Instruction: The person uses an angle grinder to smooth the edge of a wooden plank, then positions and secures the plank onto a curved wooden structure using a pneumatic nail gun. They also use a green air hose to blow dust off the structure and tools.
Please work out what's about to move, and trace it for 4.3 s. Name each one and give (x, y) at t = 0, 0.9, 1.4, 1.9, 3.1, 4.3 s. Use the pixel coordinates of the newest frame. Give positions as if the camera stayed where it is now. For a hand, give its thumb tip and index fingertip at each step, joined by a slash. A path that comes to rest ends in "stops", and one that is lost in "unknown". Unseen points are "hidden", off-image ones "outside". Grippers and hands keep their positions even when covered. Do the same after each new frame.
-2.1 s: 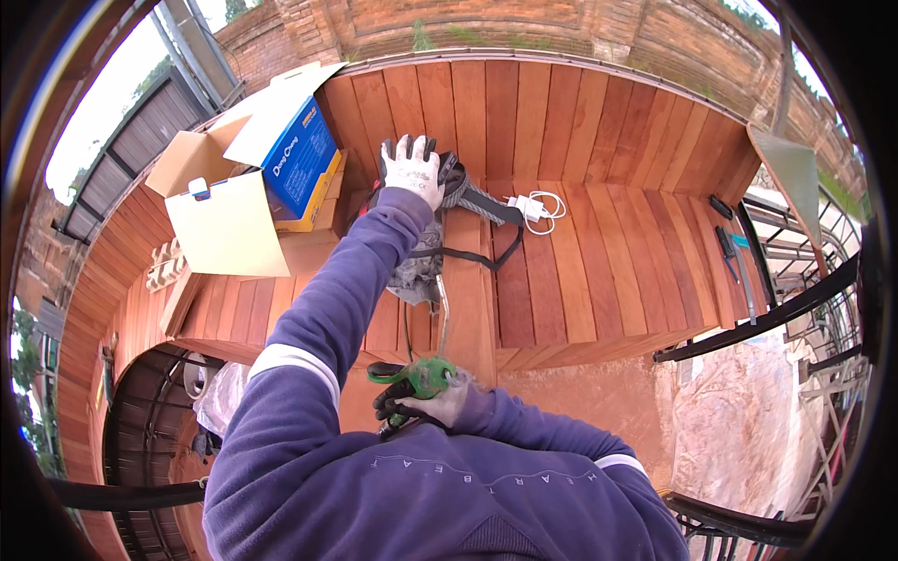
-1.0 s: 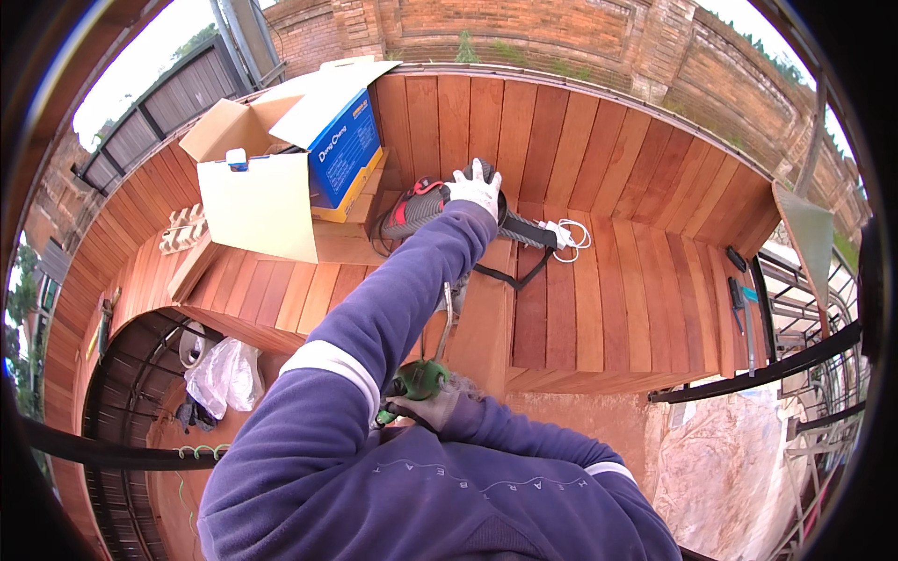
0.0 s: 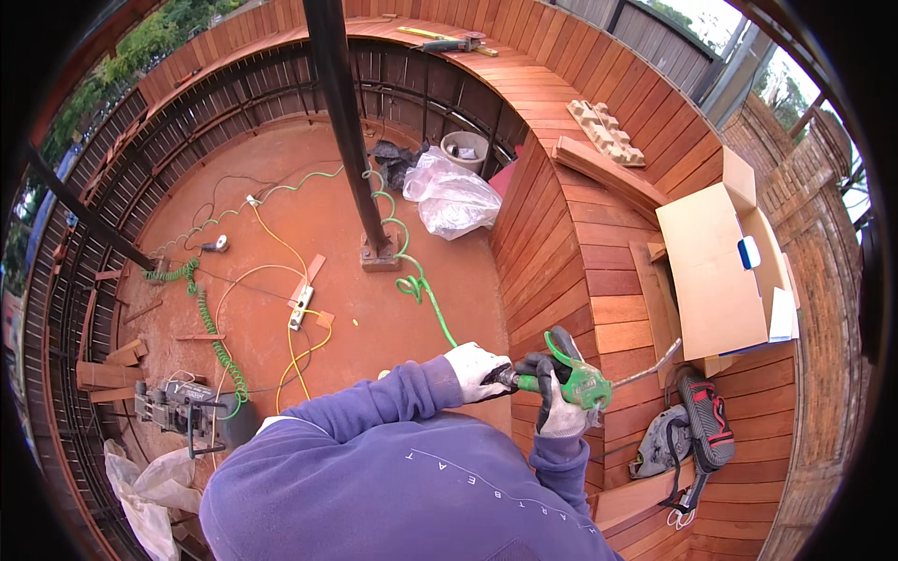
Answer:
green air blow gun: (581, 384) (559, 151) (518, 82) (439, 41) (312, 32) (211, 67)
green coiled air hose: (411, 286) (422, 171) (430, 149) (348, 104) (254, 112) (194, 136)
left hand: (504, 392)/(503, 377) (523, 178)/(517, 179) (344, 144)/(342, 145) (288, 65)/(301, 65) (300, 176)/(309, 183) (247, 163)/(252, 166)
right hand: (547, 363)/(561, 337) (543, 143)/(533, 152) (508, 80)/(502, 88) (425, 44)/(420, 50) (306, 34)/(304, 39) (208, 72)/(209, 75)

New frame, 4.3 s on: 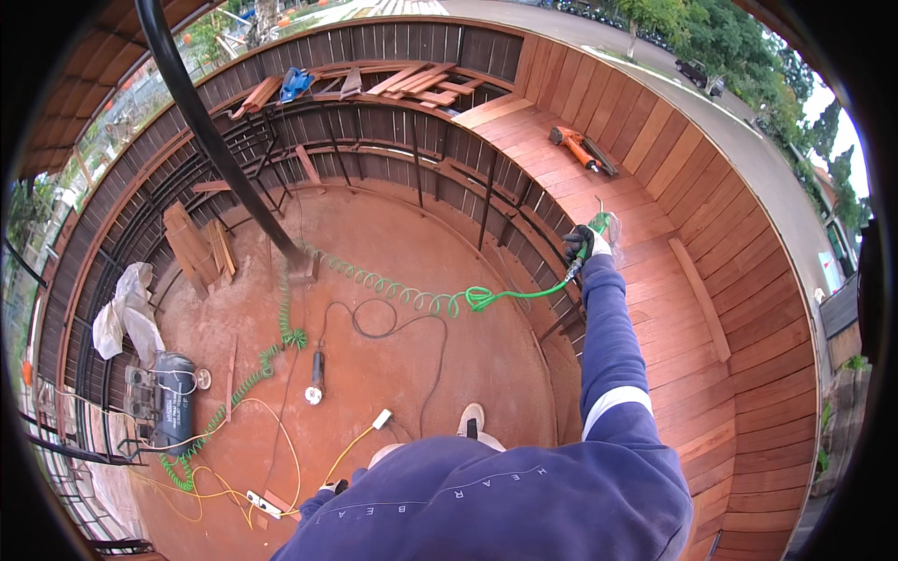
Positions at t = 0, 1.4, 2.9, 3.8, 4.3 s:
green air blow gun: (598, 226) (441, 100) (429, 106) (468, 201) (501, 249)
green coiled air hose: (414, 297) (364, 187) (365, 157) (363, 226) (367, 244)
left hand: (342, 475)/(344, 478) (325, 312)/(330, 318) (348, 329)/(355, 335) (337, 331)/(340, 337) (329, 331)/(328, 337)
right hand: (581, 228)/(575, 233) (434, 105)/(435, 111) (417, 110)/(417, 115) (453, 200)/(453, 206) (484, 246)/(482, 245)

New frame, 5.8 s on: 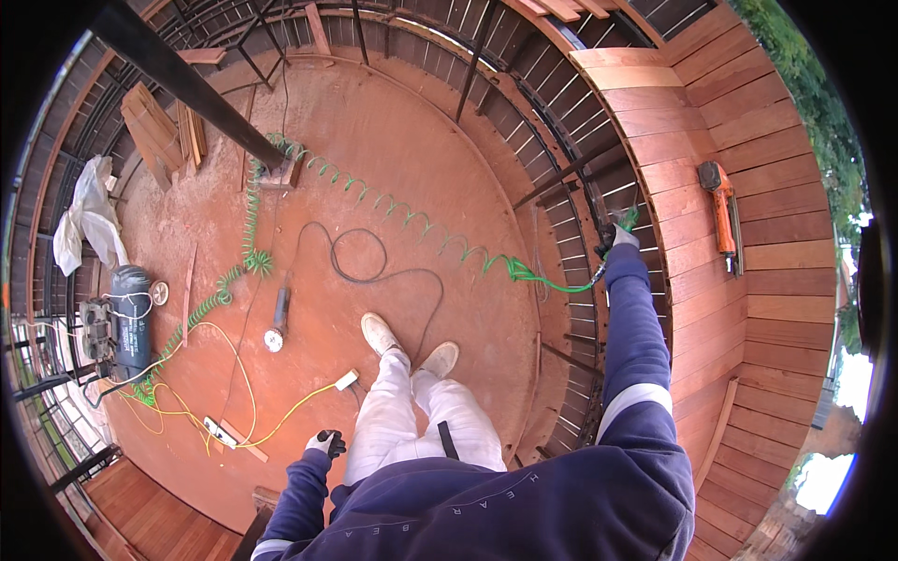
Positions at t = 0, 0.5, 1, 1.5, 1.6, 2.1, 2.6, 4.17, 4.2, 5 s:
green air blow gun: (626, 220) (582, 152) (569, 114) (535, 86) (534, 84) (560, 147) (597, 390) (564, 460) (567, 455) (588, 360)
green coiled air hose: (414, 220) (391, 222) (374, 202) (366, 166) (365, 166) (379, 196) (366, 280) (403, 364) (405, 361) (397, 285)
left hand: (334, 431)/(339, 433) (386, 416)/(376, 406) (383, 414)/(373, 403) (380, 411)/(370, 400) (381, 411)/(369, 400) (373, 407)/(363, 395) (329, 391)/(322, 381) (284, 412)/(282, 409) (277, 414)/(275, 410) (281, 406)/(284, 406)
right hand: (599, 222)/(601, 231) (562, 161)/(563, 171) (547, 125)/(549, 132) (520, 97)/(526, 106) (519, 99)/(527, 108) (541, 160)/(549, 169) (581, 371)/(570, 376) (553, 453)/(548, 452) (557, 449)/(552, 448) (571, 352)/(567, 354)

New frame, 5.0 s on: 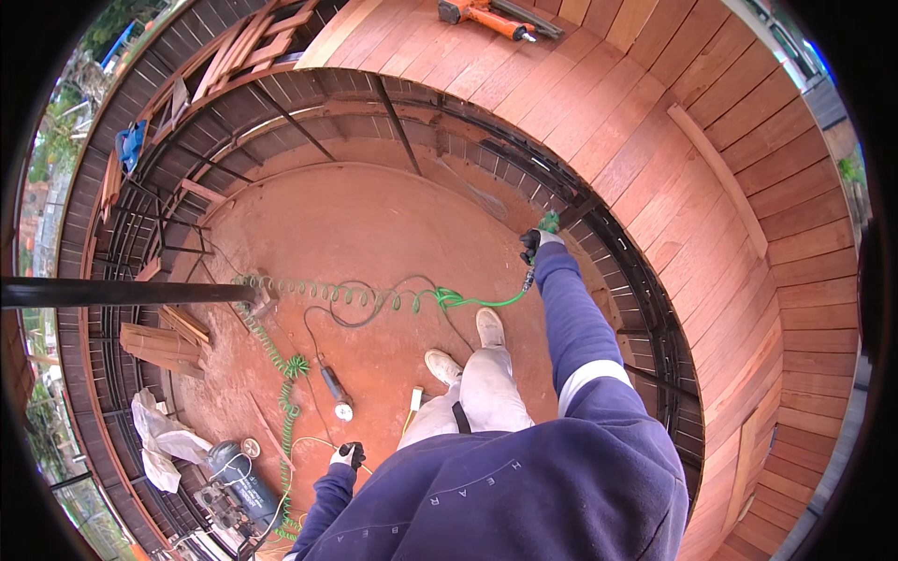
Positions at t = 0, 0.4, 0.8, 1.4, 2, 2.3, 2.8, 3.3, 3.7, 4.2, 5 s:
green air blow gun: (549, 223) (521, 174) (492, 148) (462, 128) (417, 154) (399, 148) (381, 122) (362, 115) (344, 109) (333, 102) (274, 121)
green coiled air hose: (354, 295) (353, 265) (356, 255) (336, 244) (317, 266) (305, 249) (298, 239) (296, 234) (289, 225) (284, 224) (274, 225)
left hand: (355, 445)/(359, 444) (393, 452)/(397, 453) (428, 453)/(432, 453) (441, 451)/(446, 451) (421, 431)/(428, 432) (387, 412)/(392, 414) (360, 389)/(367, 390) (357, 364)/(364, 364) (367, 365)/(374, 367) (369, 359)/(376, 361) (374, 342)/(386, 348)
right hand: (528, 230)/(527, 233) (505, 184)/(507, 186) (481, 163)/(483, 165) (449, 141)/(448, 146) (407, 168)/(406, 173) (391, 161)/(389, 166) (371, 135)/(372, 139) (357, 129)/(358, 132) (336, 126)/(341, 128) (325, 121)/(327, 123) (271, 141)/(273, 142)

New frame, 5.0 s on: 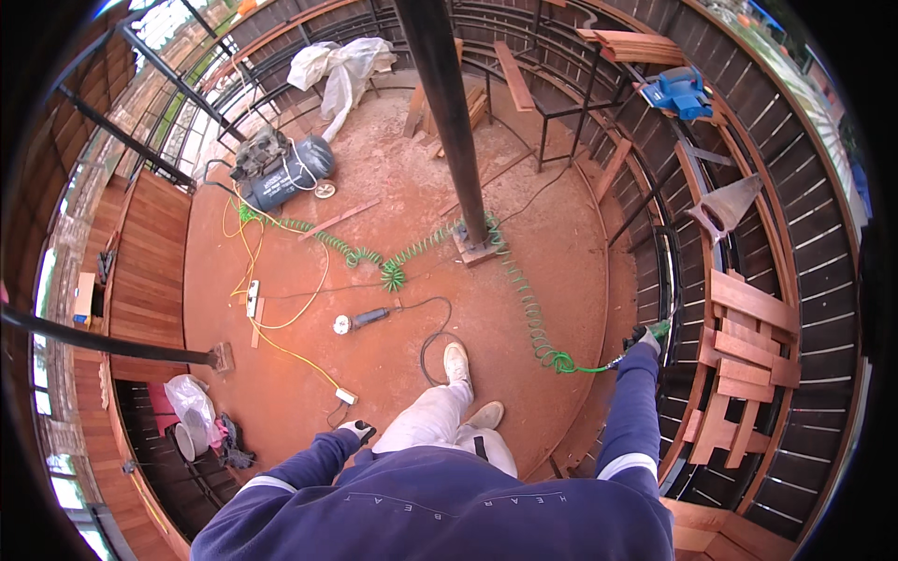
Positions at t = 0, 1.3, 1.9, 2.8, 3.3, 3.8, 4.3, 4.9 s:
green air blow gun: (657, 331) (652, 204) (642, 196) (632, 256) (610, 378) (533, 484) (431, 553) (323, 537)
green coiled air hose: (530, 316) (522, 274) (527, 265) (523, 244) (522, 277) (489, 321) (443, 426) (401, 437)
left hand: (373, 434)/(369, 438) (428, 338)/(424, 354) (429, 368)/(428, 376) (393, 335)/(388, 337) (404, 244)/(400, 246) (441, 224)/(439, 222) (493, 259)/(491, 256) (525, 280)/(527, 279)
right hand: (633, 323)/(631, 326) (636, 208)/(635, 212) (628, 198)/(625, 204) (619, 255)/(618, 267) (599, 366)/(592, 376) (524, 471)/(517, 472) (431, 539)/(427, 536) (335, 531)/(333, 525)

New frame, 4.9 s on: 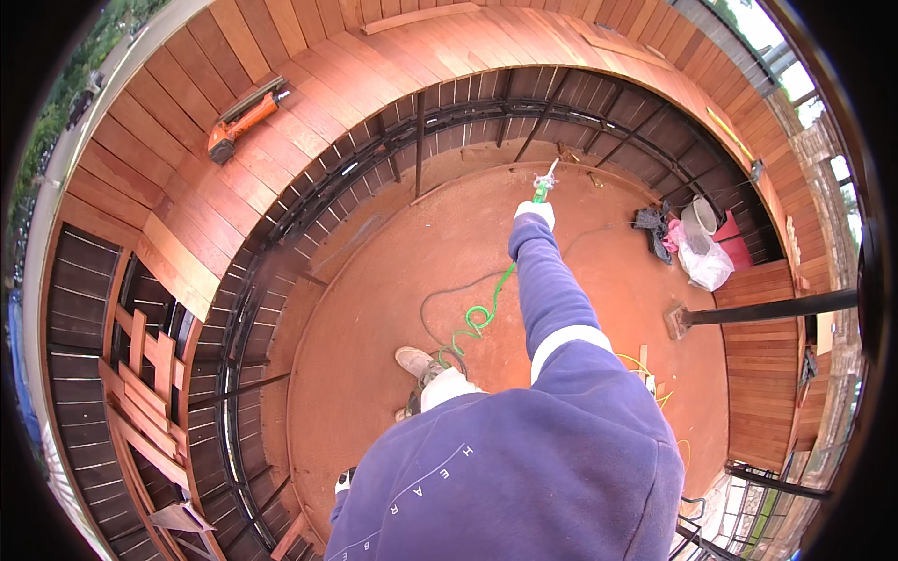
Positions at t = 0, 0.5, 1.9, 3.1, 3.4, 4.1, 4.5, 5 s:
green air blow gun: (542, 192) (464, 299) (435, 456) hidden hidden hidden hidden (601, 534)
green coiled air hose: (463, 334) (430, 382) (433, 491) (417, 481) stops
left hand: (358, 471)/(358, 469) (365, 461)/(362, 460) (466, 482)/(467, 480) (721, 469)/(712, 412) (696, 222)/(658, 140) (502, 180)/(480, 197) (690, 126)/(664, 141) (765, 279)/(732, 279)
right hand: (529, 204)/(533, 210) (447, 308)/(451, 293) (491, 271)/(497, 270) (535, 273)/(534, 275) (554, 254)/(554, 258) (511, 229)/(512, 233) (467, 225)/(468, 227) (471, 249)/(472, 249)

